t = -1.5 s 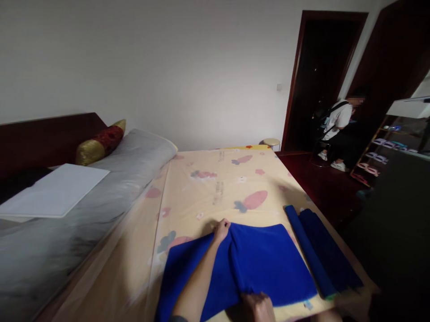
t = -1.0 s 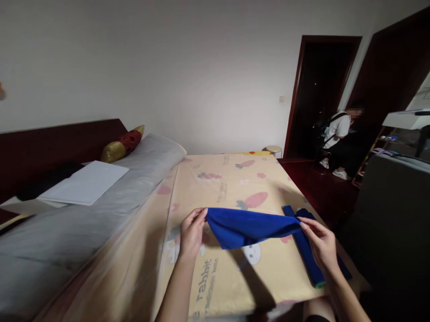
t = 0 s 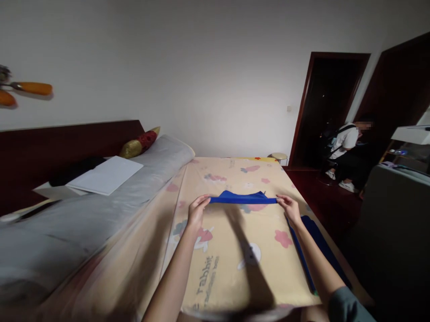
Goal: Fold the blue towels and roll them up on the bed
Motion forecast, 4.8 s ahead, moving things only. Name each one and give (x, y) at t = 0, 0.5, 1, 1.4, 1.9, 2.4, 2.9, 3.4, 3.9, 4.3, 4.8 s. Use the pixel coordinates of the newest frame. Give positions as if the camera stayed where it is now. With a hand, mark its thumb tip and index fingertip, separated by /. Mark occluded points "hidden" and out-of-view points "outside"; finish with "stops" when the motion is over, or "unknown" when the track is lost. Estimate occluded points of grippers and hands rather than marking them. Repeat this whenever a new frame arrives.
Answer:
blue towel: (243, 198) (246, 248) (247, 251) stops
left hand: (210, 200)/(209, 196) (221, 272)/(218, 275) (220, 277)/(213, 279) (228, 260)/(230, 250) (230, 285)/(227, 268) (246, 277)/(248, 261) (225, 283)/(224, 266) (239, 265)/(238, 252) (239, 264)/(241, 250) (230, 243)/(229, 233) (240, 258)/(244, 244)
right hand: (277, 200)/(276, 197) (276, 266)/(277, 268) (280, 270)/(282, 269) (262, 266)/(259, 256) (270, 283)/(272, 268) (250, 276)/(248, 262) (273, 278)/(274, 264) (253, 263)/(255, 251) (253, 263)/(252, 250) (257, 240)/(259, 232) (247, 254)/(244, 242)

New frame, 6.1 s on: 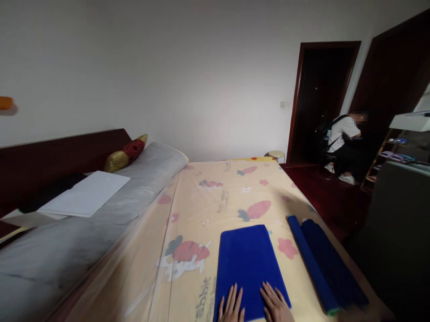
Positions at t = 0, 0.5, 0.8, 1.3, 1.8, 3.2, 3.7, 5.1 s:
left hand: (237, 306)/(242, 288) outside/(227, 309) outside/(220, 318) (214, 307)/(216, 297) (212, 313)/(216, 298) (240, 317)/(247, 301) (212, 318)/(220, 311) (249, 320)/(254, 299)
right hand: (264, 305)/(259, 287) (285, 305)/(279, 297) (288, 304)/(283, 299) (286, 292)/(284, 293) (285, 294)/(282, 288) (268, 315)/(260, 300) (285, 298)/(279, 293) (265, 318)/(258, 298)

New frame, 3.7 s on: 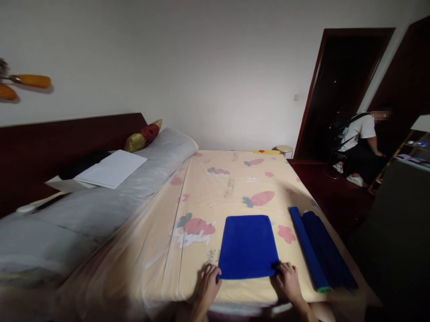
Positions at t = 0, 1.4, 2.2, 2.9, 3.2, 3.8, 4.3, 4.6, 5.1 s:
left hand: (215, 281)/(222, 277) (246, 287)/(252, 271) (220, 285)/(227, 272) (244, 279)/(250, 265) (226, 275)/(229, 261) (221, 282)/(227, 265) (220, 276)/(228, 266) (229, 269)/(233, 259) (221, 275)/(224, 261)
right hand: (279, 275)/(275, 270) (260, 288)/(256, 272) (281, 285)/(276, 272) (255, 278)/(251, 265) (277, 271)/(273, 259) (274, 278)/(272, 261) (276, 273)/(270, 265) (268, 269)/(264, 262) (271, 272)/(271, 260)

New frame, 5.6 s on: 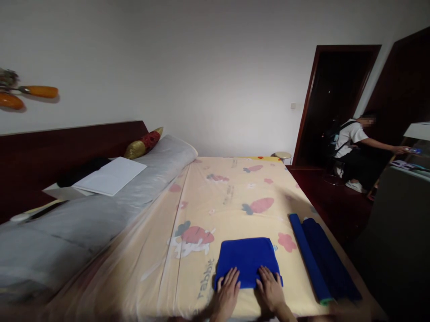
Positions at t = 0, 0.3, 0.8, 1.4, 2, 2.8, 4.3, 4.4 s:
left hand: (237, 285)/(240, 271) (222, 284)/(224, 269) (225, 281)/(225, 267) (222, 292)/(230, 275) (241, 284)/(248, 272) (238, 282)/(239, 267) (228, 280)/(229, 268) (221, 280)/(222, 268)
right hand: (257, 282)/(257, 269) (268, 280)/(269, 269) (270, 277)/(271, 266) (277, 289)/(268, 274) (252, 284)/(248, 271) (257, 279)/(257, 266) (262, 278)/(263, 265) (265, 278)/(267, 264)

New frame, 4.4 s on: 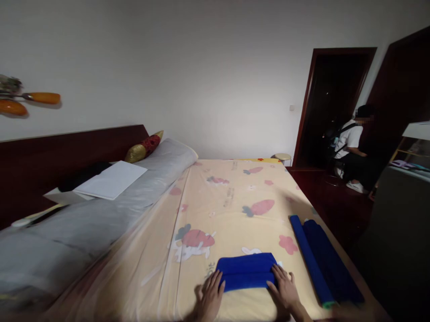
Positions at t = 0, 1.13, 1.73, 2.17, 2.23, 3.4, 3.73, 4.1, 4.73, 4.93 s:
blue towel: (247, 272) (246, 269) (247, 269) (246, 272) (246, 272) (246, 269) (246, 266) (249, 258) (260, 283) (288, 273)
left hand: (222, 283)/(223, 271) (220, 302)/(226, 279) (228, 280)/(232, 265) (223, 297)/(228, 274) (222, 297)/(228, 274) (220, 282)/(224, 262) (220, 277)/(226, 259) (236, 279)/(236, 265) unknown
right hand: (266, 280)/(268, 267) (281, 297)/(271, 276) (267, 278)/(261, 263) (274, 291)/(266, 269) (276, 292)/(267, 270) (272, 276)/(267, 259) (271, 272)/(267, 259) (263, 250)/(261, 240) (270, 270)/(268, 260) (294, 260)/(292, 252)

